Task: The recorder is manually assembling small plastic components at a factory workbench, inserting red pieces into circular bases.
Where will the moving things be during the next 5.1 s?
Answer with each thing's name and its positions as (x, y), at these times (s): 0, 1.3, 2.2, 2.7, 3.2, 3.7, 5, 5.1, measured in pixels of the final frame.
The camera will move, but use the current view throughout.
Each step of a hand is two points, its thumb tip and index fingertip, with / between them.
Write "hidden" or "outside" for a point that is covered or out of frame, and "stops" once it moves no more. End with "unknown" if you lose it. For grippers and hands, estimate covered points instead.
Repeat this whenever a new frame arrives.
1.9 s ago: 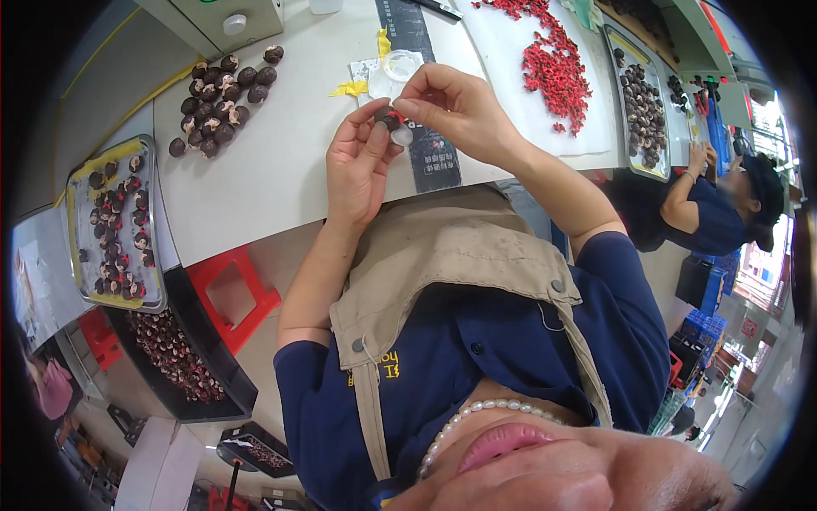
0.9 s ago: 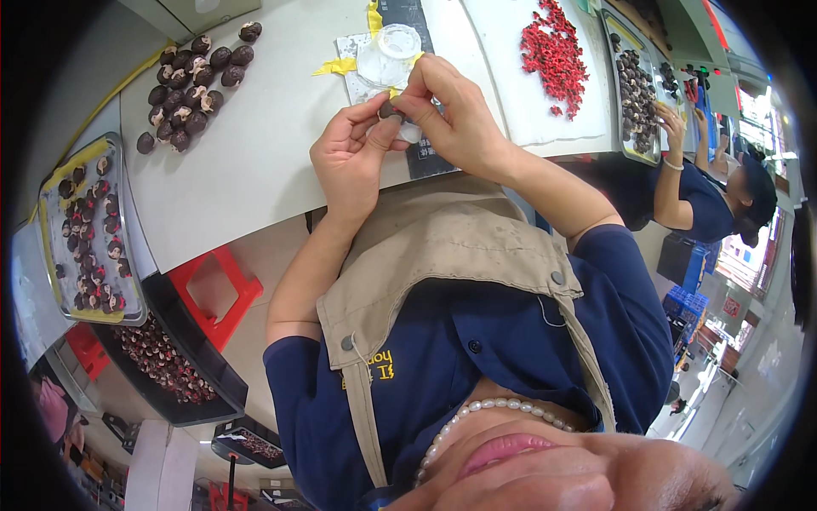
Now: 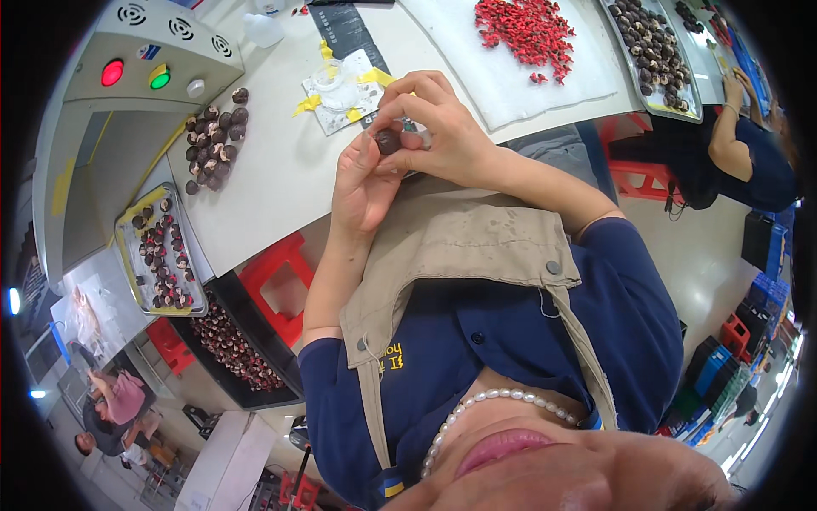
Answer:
brown-headed figurine: hidden hidden (335, 148) (341, 140) (367, 126) (368, 121) (361, 108) (315, 125)
small red plastic bow: hidden hidden (336, 67) (325, 52) (360, 112) (364, 115) hidden hidden
left hand: (360, 139)/(395, 119) (197, 154)/(189, 152) (317, 147)/(323, 125) (329, 146)/(330, 122) (351, 131)/(352, 106) (359, 130)/(353, 105) (332, 115)/(357, 89) (295, 135)/(314, 108)
right hand: (392, 158)/(382, 122) (479, 44)/(481, 37) (342, 65)/(351, 59) (333, 52)/(338, 47) (362, 105)/(365, 100) (365, 106)/(376, 102) (486, 102)/(496, 76) (524, 84)/(528, 79)

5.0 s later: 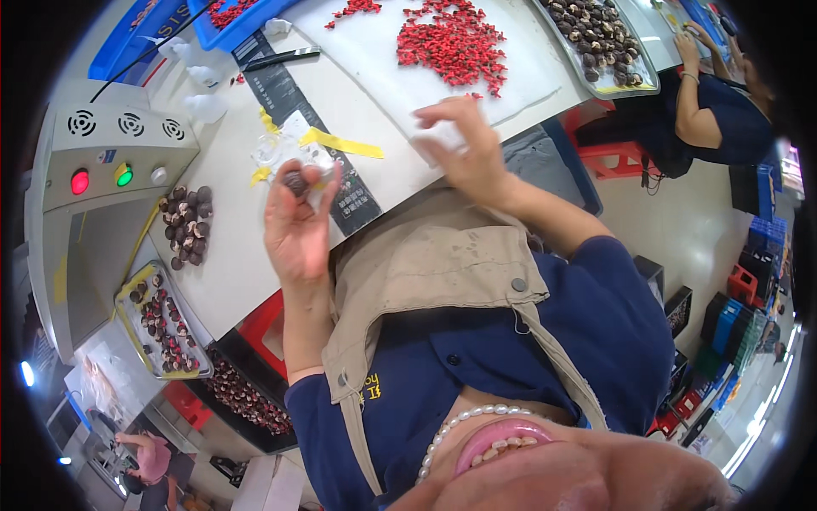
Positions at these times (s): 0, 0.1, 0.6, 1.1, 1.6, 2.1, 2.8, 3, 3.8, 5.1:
brown-headed figurine: (300, 181) (265, 205) (166, 337) hidden hidden hidden hidden hidden hidden hidden
brown-headed figurine: hidden hidden hidden hidden (293, 188) (307, 191) (293, 210) (295, 202) (306, 195) (329, 192)
small red plastic bow: hidden hidden hidden hidden hidden (343, 130) (269, 146) (267, 137) (293, 193) hidden
left hand: (274, 196)/(293, 162) (248, 219)/(260, 188) (162, 327)/(154, 333) (178, 188)/(174, 188) (278, 201)/(274, 171) (300, 200)/(290, 173) (281, 216)/(282, 189) (284, 210)/(283, 180) (297, 206)/(292, 178) (298, 200)/(320, 171)
right hand: (421, 141)/(422, 115) (458, 110)/(461, 104) (456, 74)/(454, 67) (398, 97)/(385, 88) (383, 103)/(363, 106) (344, 119)/(340, 122) (272, 140)/(277, 133) (266, 137)/(274, 130) (294, 189)/(305, 178) (357, 210)/(342, 146)

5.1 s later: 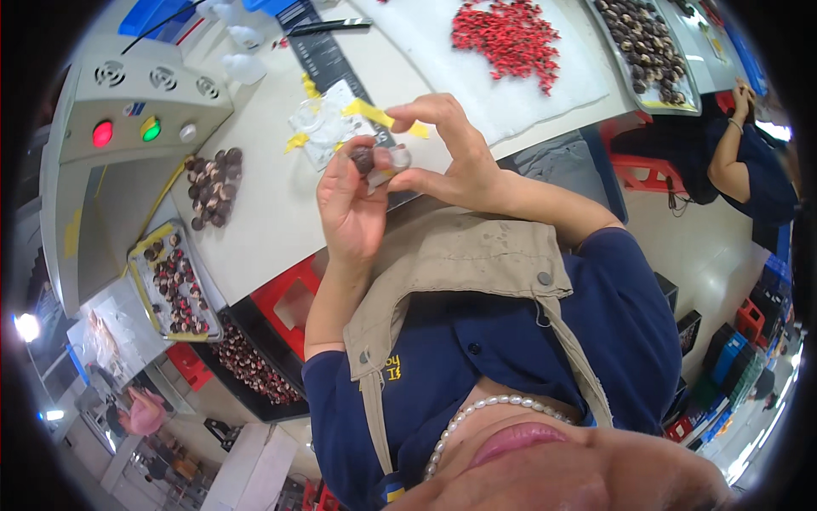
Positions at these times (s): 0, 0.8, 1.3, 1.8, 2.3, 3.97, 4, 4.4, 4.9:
brown-headed figurine: hidden hidden hidden (184, 183) (337, 167) (343, 148) (344, 148) (349, 160) (345, 169)
small red plastic bow: hidden hidden hidden (406, 75) hidden (335, 138) (336, 138) (335, 153) (341, 152)
left hand: (340, 164)/(364, 138) (186, 241)/(176, 242) (182, 175)/(177, 174) (174, 191)/(165, 179) (321, 174)/(325, 145) (328, 155)/(327, 130) (329, 155)/(328, 130) (337, 164)/(332, 140) (335, 170)/(332, 146)
right hand: (398, 182)/(394, 114) (488, 51)/(483, 43) (458, 67)/(448, 59) (419, 70)/(400, 73) (400, 97)/(391, 96) (334, 127)/(341, 118) (336, 131)/(343, 122) (337, 147)/(348, 143) (339, 155)/(348, 149)

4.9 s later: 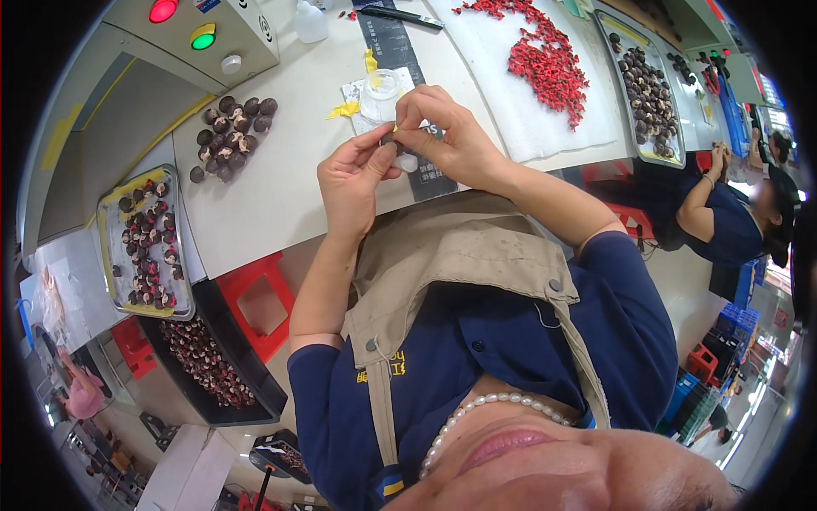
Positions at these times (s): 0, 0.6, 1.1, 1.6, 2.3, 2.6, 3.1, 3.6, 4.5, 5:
brown-headed figurine: (397, 149) (408, 140) (426, 148) (415, 143) (410, 150) (426, 152) (428, 155) stops
small red plastic bow: (406, 129) (409, 131) (426, 136) (412, 136) (404, 142) (417, 142) (418, 146) stops
small white wiping cloth: hidden hidden hidden hidden (446, 132) (466, 136) (469, 141) (483, 133) (488, 137) (492, 139)
left hand: (389, 147)/(387, 125) (393, 142)/(402, 126) (417, 143)/(419, 127) (407, 146)/(405, 121) (403, 154)/(393, 123) (409, 154)/(412, 127) (419, 152)/(418, 127) stops
right hand: (403, 132)/(413, 129) (428, 147)/(417, 124) (444, 133)/(436, 132) outside (438, 145)/(440, 135) (450, 143)/(439, 130) (452, 152)/(442, 140) (463, 135)/(448, 122) (466, 141)/(454, 132) (469, 147)/(456, 136)

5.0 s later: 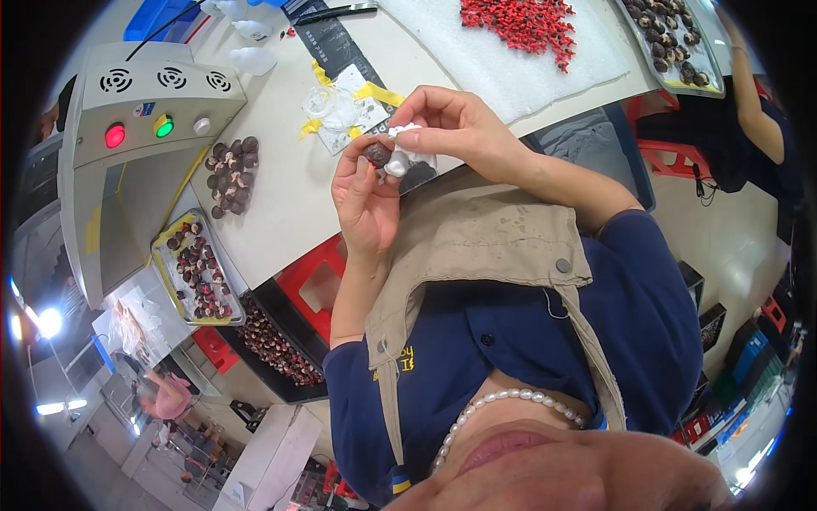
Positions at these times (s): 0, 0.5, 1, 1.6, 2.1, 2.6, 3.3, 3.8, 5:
brown-headed figurine: (384, 157) (382, 155) (384, 139) (396, 147) (379, 139) (389, 147) (389, 153) (395, 158) (264, 206)
small red plastic bow: (369, 154) (370, 152) (374, 133) (391, 143) (387, 141) (398, 148) (383, 155) (388, 158) (272, 205)
small white wiping cloth: (406, 135) (394, 112) (400, 128) (398, 124) (395, 124) (398, 129) (398, 141) (395, 143) outside
left hand: (363, 162)/(365, 135) (363, 156)/(363, 130) (368, 150)/(364, 123) (384, 156)/(374, 129) (384, 155)/(365, 126) (394, 158)/(376, 132) (372, 154)/(378, 129) (379, 158)/(386, 135) (268, 215)/(258, 199)
right hand: (406, 140)/(397, 130) (394, 112)/(381, 97) (409, 137)/(393, 110) (406, 121)/(394, 113) (408, 118)/(394, 110) (409, 131)/(399, 118) (405, 149)/(393, 135) (396, 143)/(396, 137) outside

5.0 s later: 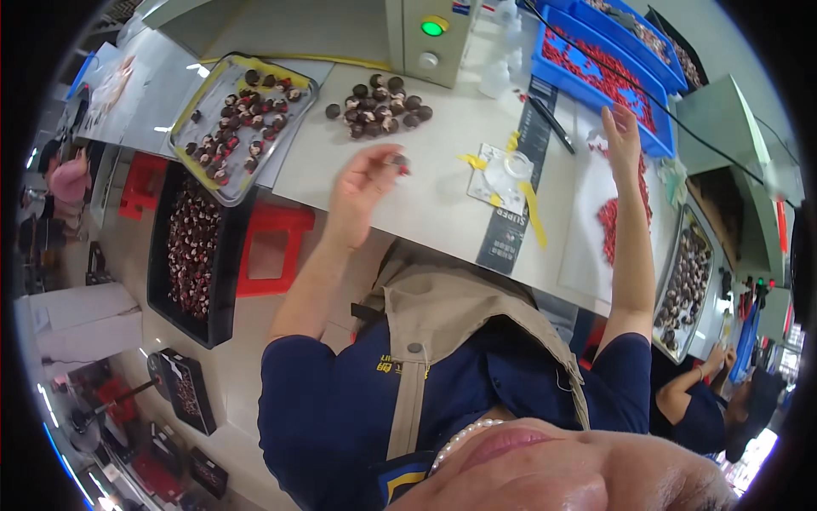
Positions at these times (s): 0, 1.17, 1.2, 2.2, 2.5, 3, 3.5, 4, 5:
brown-headed figurine: hidden (319, 117) (325, 122) (408, 159) (400, 163) (412, 162) (418, 162) (444, 185) (488, 220)
left hand: (393, 172)/(398, 153) (329, 124)/(323, 107) (335, 127)/(328, 111) (399, 160)/(402, 142) (400, 163)/(399, 145) (414, 165)/(414, 146) (425, 167)/(426, 149) (442, 193)/(441, 163) (482, 222)/(493, 203)
right hand: (607, 110)/(610, 110) (606, 241)/(609, 238) (606, 238)/(610, 236) (611, 223)/(615, 227) (594, 213)/(603, 215) (602, 206)/(608, 205) (623, 208)/(626, 209) (601, 219)/(600, 209) (543, 187)/(545, 185)

